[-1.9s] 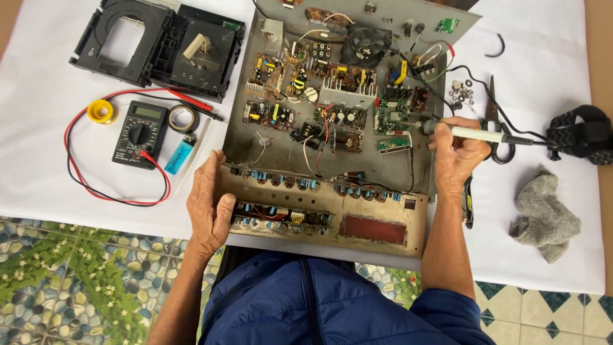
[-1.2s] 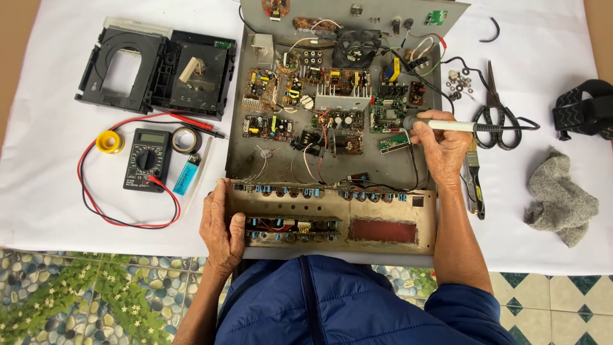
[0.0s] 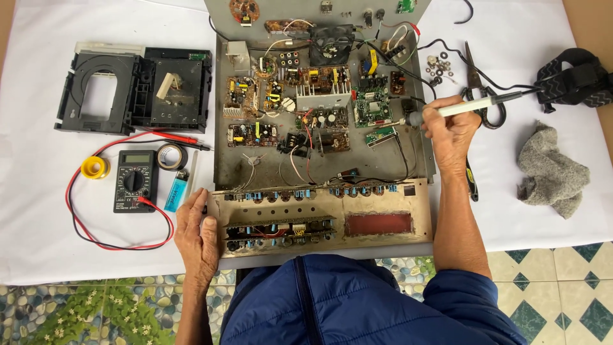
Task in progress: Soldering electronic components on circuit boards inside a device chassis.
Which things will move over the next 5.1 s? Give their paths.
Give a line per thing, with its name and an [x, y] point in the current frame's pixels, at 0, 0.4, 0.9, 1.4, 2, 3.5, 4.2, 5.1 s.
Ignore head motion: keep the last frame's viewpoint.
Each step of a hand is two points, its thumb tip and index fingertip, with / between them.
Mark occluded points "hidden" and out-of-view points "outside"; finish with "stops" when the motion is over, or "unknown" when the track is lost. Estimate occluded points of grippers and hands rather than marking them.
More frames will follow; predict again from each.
small green and brown circuit board: [380, 136] [379, 137] [379, 137] [374, 128] [372, 121] [375, 131] stops
left hand: [207, 217]/[205, 191] [205, 223]/[205, 193] [204, 226]/[207, 196] [205, 227]/[209, 196] [204, 226]/[207, 197] [205, 227]/[208, 198] [232, 213]/[221, 190] [362, 164]/[356, 137]
right hand: [425, 107]/[425, 108] [424, 115]/[421, 119] [430, 123]/[425, 123] [421, 116]/[417, 119] [429, 107]/[428, 108] [422, 122]/[418, 124] [418, 116]/[415, 118] [414, 113]/[415, 112]

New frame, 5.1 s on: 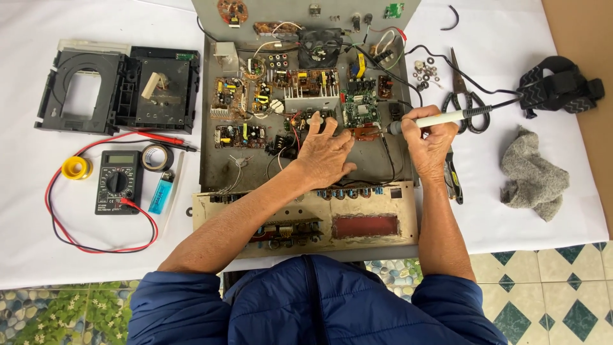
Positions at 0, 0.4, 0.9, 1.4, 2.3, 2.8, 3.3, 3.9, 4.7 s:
white-handled soldering iron: [433, 120] [488, 113] [508, 59] [467, 91] [456, 91] [452, 86] stops
left hand: [354, 167]/[348, 141] [354, 169]/[352, 131] [274, 190]/[274, 155] [229, 211]/[228, 173] [209, 210]/[205, 185] [204, 212]/[200, 191] [207, 201]/[197, 177] [255, 72]/[264, 51] [275, 52]/[279, 49]
right hand: [404, 117]/[406, 117] [478, 104]/[472, 108] [493, 46]/[492, 47] [466, 84]/[463, 86] [456, 95]/[446, 106] [432, 92]/[436, 80] [488, 105]/[485, 102] [331, 57]/[322, 66] [289, 42]/[291, 41]

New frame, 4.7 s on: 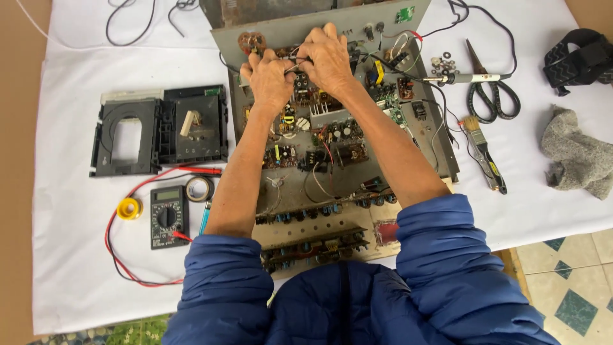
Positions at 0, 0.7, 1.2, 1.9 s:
thin insulated wire: [295, 60] [294, 57] [293, 55] [294, 45]
left hand: [289, 73]/[293, 70] [284, 74]/[294, 74] [291, 62]/[293, 62] [285, 54]/[292, 56]

